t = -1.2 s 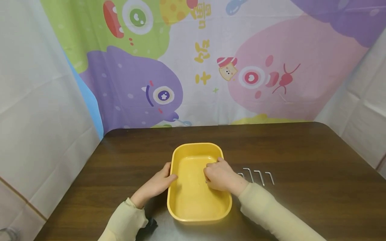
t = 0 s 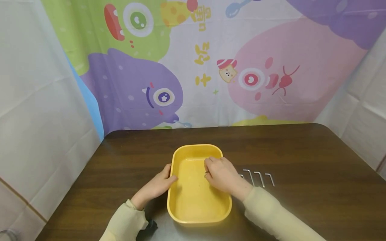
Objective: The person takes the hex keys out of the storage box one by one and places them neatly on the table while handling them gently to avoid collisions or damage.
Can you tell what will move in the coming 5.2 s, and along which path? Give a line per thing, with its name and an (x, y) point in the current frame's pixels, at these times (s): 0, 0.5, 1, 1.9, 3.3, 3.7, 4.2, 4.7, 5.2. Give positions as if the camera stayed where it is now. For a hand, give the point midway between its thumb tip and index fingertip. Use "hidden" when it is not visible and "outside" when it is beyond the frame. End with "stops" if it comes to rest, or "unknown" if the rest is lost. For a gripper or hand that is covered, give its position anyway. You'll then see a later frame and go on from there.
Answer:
silver L-shaped hex key: hidden (212, 173) (225, 164) (260, 166) (282, 180) stops
right hand: (206, 169) (210, 164) (224, 156) (253, 154) (272, 168) stops

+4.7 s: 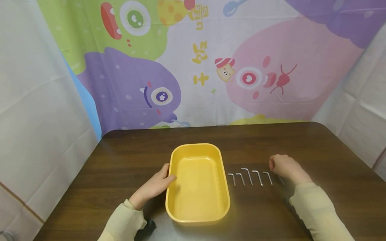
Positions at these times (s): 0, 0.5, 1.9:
left hand: (174, 167) (175, 167) (153, 144)
right hand: (268, 167) (268, 167) (279, 140)

